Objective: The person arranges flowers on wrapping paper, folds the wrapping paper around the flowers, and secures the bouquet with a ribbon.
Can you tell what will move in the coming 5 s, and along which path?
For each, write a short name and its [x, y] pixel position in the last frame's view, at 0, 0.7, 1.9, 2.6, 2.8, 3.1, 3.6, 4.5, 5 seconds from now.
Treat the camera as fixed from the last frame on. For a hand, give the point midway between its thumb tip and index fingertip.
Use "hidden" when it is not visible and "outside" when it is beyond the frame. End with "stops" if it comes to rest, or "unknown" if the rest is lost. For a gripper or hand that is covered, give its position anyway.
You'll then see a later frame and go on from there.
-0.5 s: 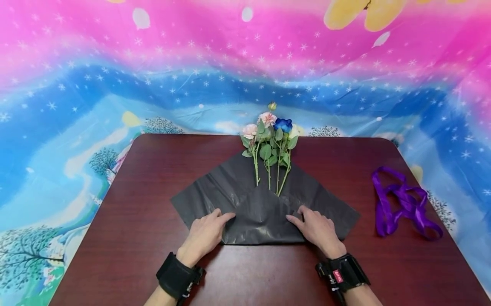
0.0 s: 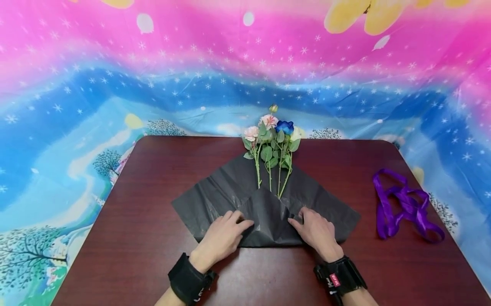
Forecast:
black wrapping paper: [266, 212] [267, 208] [264, 207] [267, 206] [270, 206] [279, 205] [290, 202] stops
left hand: [247, 229] [257, 233] [196, 233] [219, 226] [229, 221] [252, 214] [281, 209] [281, 207] [282, 220]
right hand: [296, 221] [272, 225] [262, 228] [262, 228] [263, 227] [269, 223] [274, 232] [287, 232] [296, 230]

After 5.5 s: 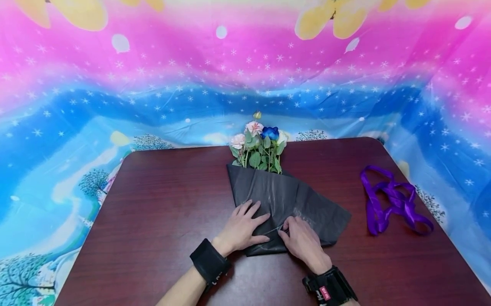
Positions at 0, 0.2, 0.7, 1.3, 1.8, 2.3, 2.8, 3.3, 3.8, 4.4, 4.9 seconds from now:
black wrapping paper: [279, 208] [279, 208] [280, 209] [280, 210] [280, 209] [280, 209] [276, 207] [257, 198] [253, 199] stops
left hand: [270, 227] [270, 227] [272, 227] [272, 227] [272, 227] [272, 227] [272, 229] [266, 231] [251, 221] [232, 215] [219, 193]
right hand: [283, 233] [284, 233] [284, 233] [304, 229] [346, 224] [331, 235] [319, 221] [267, 208] [247, 207] [235, 214] [229, 221]

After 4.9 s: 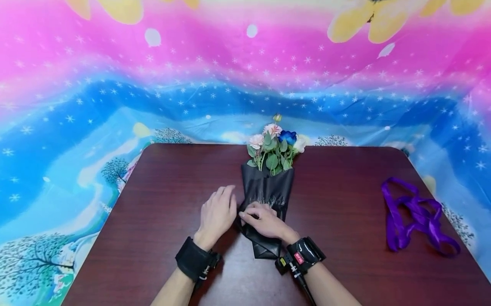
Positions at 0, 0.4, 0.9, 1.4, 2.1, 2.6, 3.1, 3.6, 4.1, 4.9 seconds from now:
black wrapping paper: [268, 201] [266, 201] [268, 203] [264, 208] [260, 205] stops
left hand: [236, 192] [251, 197] [266, 201] [259, 204] [271, 218] [271, 221] stops
right hand: [245, 222] [244, 232] [246, 238] [264, 210] [269, 200] [275, 180] [280, 170] [282, 167] [290, 182] [284, 198]

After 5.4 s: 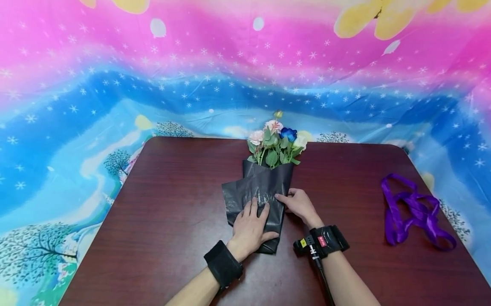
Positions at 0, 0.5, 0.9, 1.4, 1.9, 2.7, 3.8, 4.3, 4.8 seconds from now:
left hand: [273, 219] [269, 220] [270, 221] [270, 220] [273, 222] [273, 221] [263, 214] [262, 216] [268, 216]
right hand: [282, 198] [279, 194] [271, 195] [272, 187] [277, 170] [281, 163] [270, 224] [266, 247] [266, 251]

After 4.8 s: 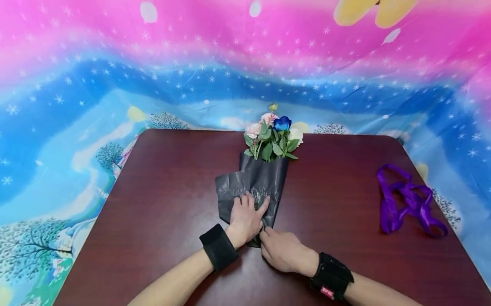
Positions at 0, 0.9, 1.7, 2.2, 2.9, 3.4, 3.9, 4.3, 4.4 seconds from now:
black wrapping paper: [256, 193] [255, 197] [233, 200] [214, 201] [204, 205] [206, 204] stops
bunch of roses: [272, 139] [272, 139] [235, 142] [213, 143] [202, 145] stops
left hand: [266, 209] [260, 217] [247, 219] [230, 218] [218, 216] [212, 199] [231, 179] [258, 184] [263, 184]
right hand: [264, 244] [265, 207] unknown

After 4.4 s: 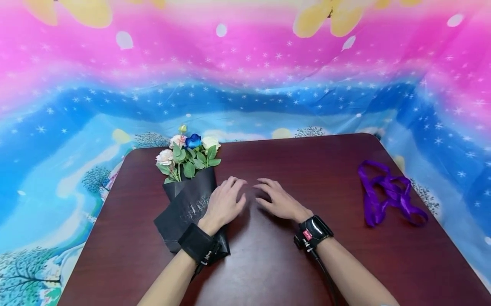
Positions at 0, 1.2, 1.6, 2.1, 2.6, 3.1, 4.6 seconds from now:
purple ribbon: [389, 193] [389, 193] [389, 193] [389, 193] [385, 190] [377, 188] [317, 168]
left hand: [245, 189] [275, 197] [285, 198] [295, 206] [293, 209] [287, 212] [257, 205]
right hand: [255, 193] [316, 180] [334, 182] [366, 181] [380, 183] [380, 193] [323, 155]

